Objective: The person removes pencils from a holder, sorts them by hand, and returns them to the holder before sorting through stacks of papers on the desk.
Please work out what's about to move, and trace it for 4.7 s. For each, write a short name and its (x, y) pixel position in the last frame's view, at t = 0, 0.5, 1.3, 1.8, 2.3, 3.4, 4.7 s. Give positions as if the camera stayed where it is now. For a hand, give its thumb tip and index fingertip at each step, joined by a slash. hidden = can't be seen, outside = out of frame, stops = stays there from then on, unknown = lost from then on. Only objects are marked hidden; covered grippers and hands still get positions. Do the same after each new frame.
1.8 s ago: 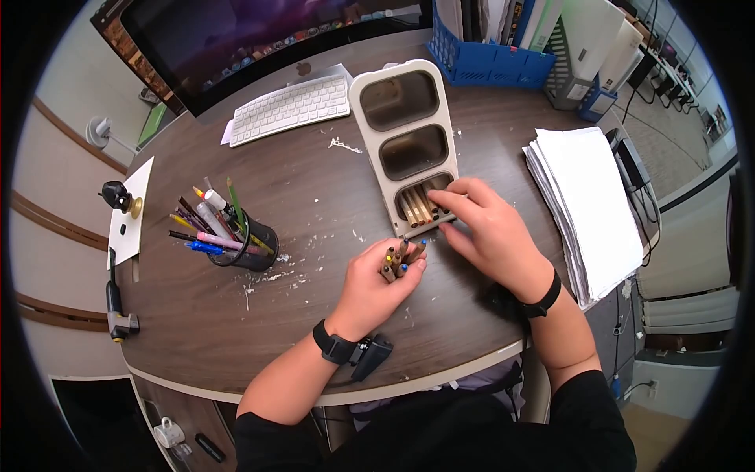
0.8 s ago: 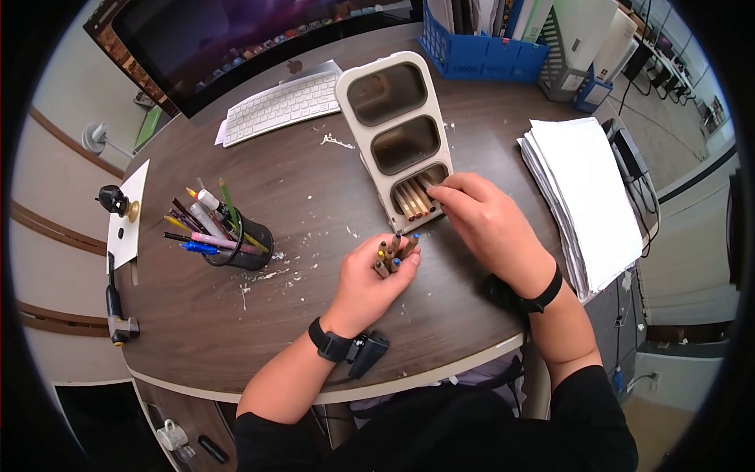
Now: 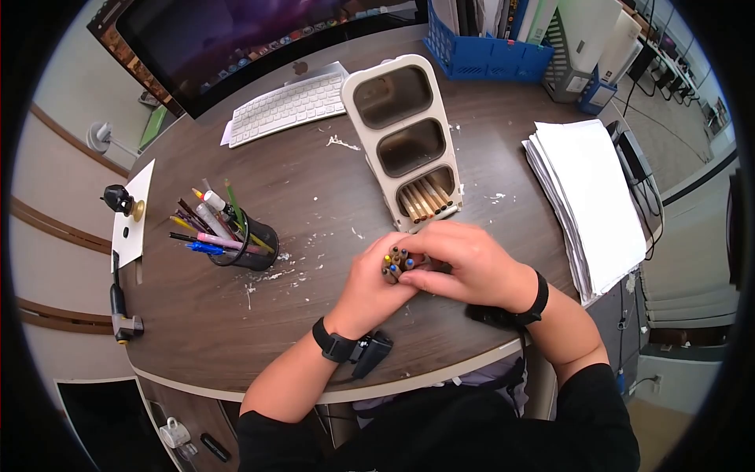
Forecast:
bunch of wooden colored pencils: (398, 264) (403, 271) (382, 247) (384, 244) (383, 251) (385, 251) (398, 263)
wooden colored pencil: hidden hidden (444, 176) (394, 173) (389, 168) stops
wooden colored pencil: hidden hidden hidden hidden (461, 182) (395, 169) (397, 164)
left hand: (424, 275)/(418, 247) (428, 280)/(428, 228) (406, 244)/(412, 237) (406, 245)/(413, 237) (411, 248)/(420, 234) (410, 249)/(420, 237) (421, 264)/(426, 252)
right hand: (410, 280)/(399, 247) (414, 280)/(405, 256) (453, 185)/(450, 156) (412, 190)/(412, 167) (453, 197)/(446, 182) (425, 210)/(417, 191) (421, 262)/(405, 247)

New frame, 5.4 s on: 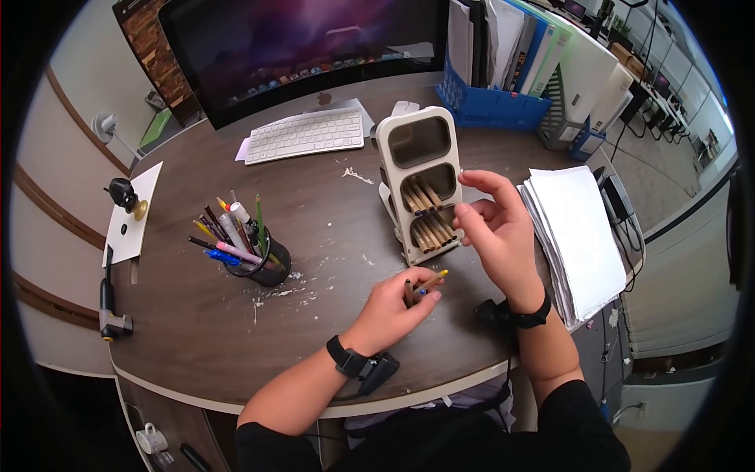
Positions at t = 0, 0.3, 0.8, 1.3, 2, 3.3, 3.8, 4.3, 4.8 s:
bunch of wooden colored pencils: (416, 290) (396, 281) (404, 287) (410, 288) hidden hidden hidden (426, 196) (421, 200)
yellow-tipped wooden pencil: (431, 282) (418, 266) (430, 259) (455, 197) (437, 188) hidden hidden hidden hidden
wooden colored pencil: hidden hidden hidden hidden (411, 250) (438, 190) (441, 188) hidden hidden
dark-tipped wooden pencil: hidden hidden hidden hidden (392, 290) (389, 289) (471, 224) (459, 195) hidden
left hand: (436, 295)/(433, 281) (421, 278)/(432, 267) (429, 286)/(439, 277) (431, 287)/(442, 278) (374, 274)/(409, 245) (367, 267)/(409, 259) (399, 264)/(420, 266) (412, 271)/(417, 267) (408, 267)/(418, 264)
right hand: (458, 210)/(465, 177) (441, 270)/(441, 263) (433, 282)/(432, 266) (466, 207)/(474, 183) (444, 269)/(442, 252) (455, 219)/(452, 198) (494, 232)/(495, 225) (462, 210)/(468, 188) (424, 226)/(428, 195)

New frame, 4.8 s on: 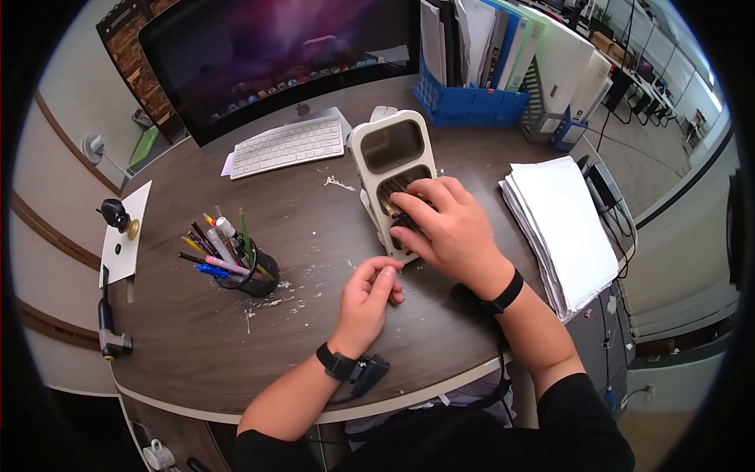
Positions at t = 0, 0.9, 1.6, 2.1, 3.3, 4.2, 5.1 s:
bunch of wooden colored pencils: (398, 203) (389, 291) (363, 278) (364, 269) (411, 283) (427, 297) (449, 298)
left hand: (391, 270)/(401, 266) (396, 270)/(411, 271) (377, 265)/(381, 264) (389, 263)/(380, 263) (418, 298)/(413, 265) (426, 313)/(424, 277) (427, 310)/(424, 252)
right hand: (403, 228)/(403, 198) (426, 293)/(421, 277) (428, 286)/(418, 268) (404, 255)/(398, 243) (406, 308)/(397, 255) (411, 312)/(409, 284) (424, 305)/(424, 296)

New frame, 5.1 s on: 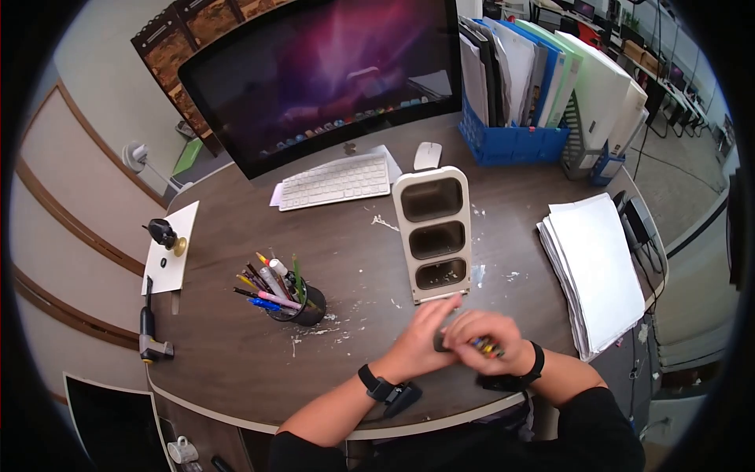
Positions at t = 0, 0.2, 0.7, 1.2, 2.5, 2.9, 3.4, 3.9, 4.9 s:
bunch of wooden colored pencils: (478, 345) (465, 324) (517, 302) (518, 310) (432, 368) (401, 320) (396, 313) (409, 320) (412, 317)
left hand: (459, 349)/(461, 297) (441, 341)/(438, 280) (418, 327)/(431, 298) (437, 321)/(447, 314) (445, 360)/(452, 342) (441, 334)/(431, 320) (430, 317)/(422, 311) (439, 321)/(428, 305) (432, 316)/(424, 298)
right hand: (455, 349)/(455, 343) (444, 329)/(447, 319) (499, 297)/(505, 292) (534, 267)/(537, 278) (425, 373)/(424, 363) (522, 249)/(500, 261) (450, 345)/(448, 356) (439, 349)/(456, 355) (456, 308)/(455, 301)

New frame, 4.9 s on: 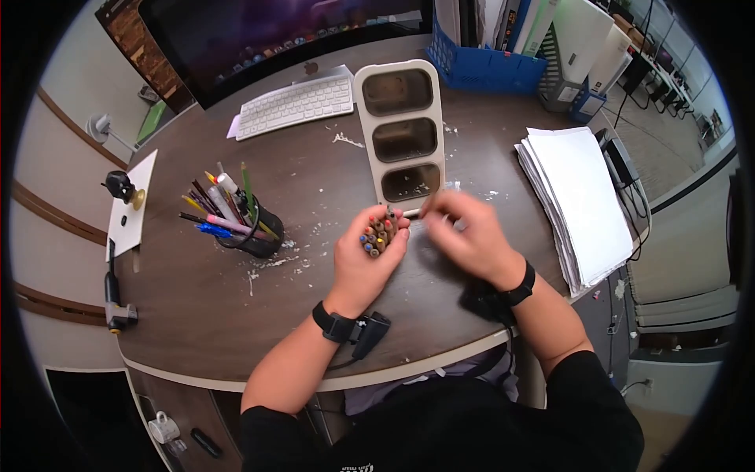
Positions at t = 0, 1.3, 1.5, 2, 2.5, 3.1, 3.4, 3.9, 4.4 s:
bunch of wooden colored pencils: (380, 234) (379, 234) (380, 234) (375, 248) (394, 250) (372, 237) (363, 234) (370, 231) (372, 232)
wooden colored pencil: hidden hidden hidden hidden hidden (412, 226) (404, 212) (418, 193) (401, 192)
left hand: (403, 233)/(393, 211) (394, 223)/(393, 200) (397, 228)/(398, 207) (403, 245)/(390, 230) (421, 256)/(411, 238) (394, 236)/(386, 221) (374, 221)/(368, 210) (380, 221)/(374, 208) (384, 223)/(378, 209)
right hand: (431, 219)/(430, 213) (425, 236)/(423, 225) (422, 251)/(426, 239) (392, 283)/(385, 240) (407, 269)/(407, 244) (417, 259)/(423, 242) (428, 234)/(425, 217) (434, 211)/(431, 198) (417, 229)/(410, 191)

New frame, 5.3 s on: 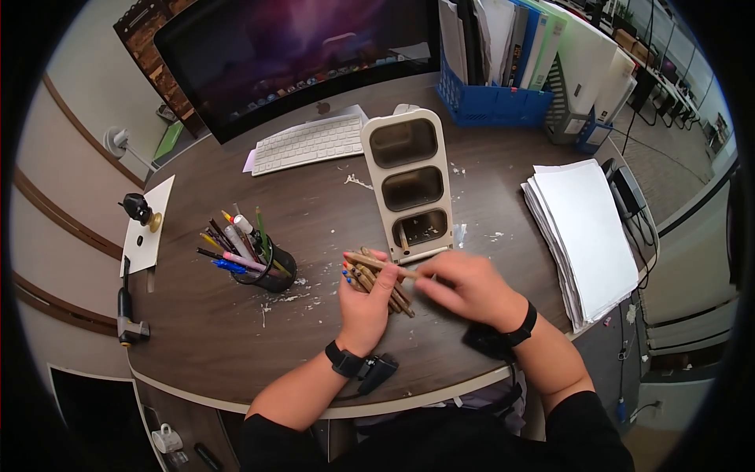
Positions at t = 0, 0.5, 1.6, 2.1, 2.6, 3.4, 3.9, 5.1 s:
bunch of wooden colored pencils: (375, 283) (386, 286) (361, 276) (385, 277) (387, 285) (406, 278) (382, 277) (389, 274)
wooden colored pencil: (382, 265) (428, 238) (409, 236) stops
wooden colored pencil: hidden hidden (446, 236) (415, 234) stops
wooden colored pencil: hidden hidden hidden hidden (414, 254) (420, 232) stops
gray-tipped wooden pencil: hidden hidden hidden hidden hidden hidden (397, 262) (431, 232)
left hand: (390, 265)/(382, 257) (412, 280)/(402, 272) (372, 255)/(370, 258) (408, 273)/(402, 268) (413, 280)/(411, 266) (420, 284)/(414, 271) (413, 275)/(409, 262) (412, 274)/(405, 260)
right hand: (422, 285)/(424, 275) (439, 257)/(438, 241) (469, 244)/(468, 231) (430, 268)/(426, 250) (443, 265)/(437, 249) (433, 254)/(427, 229) (421, 289)/(425, 279) (435, 260)/(441, 252)

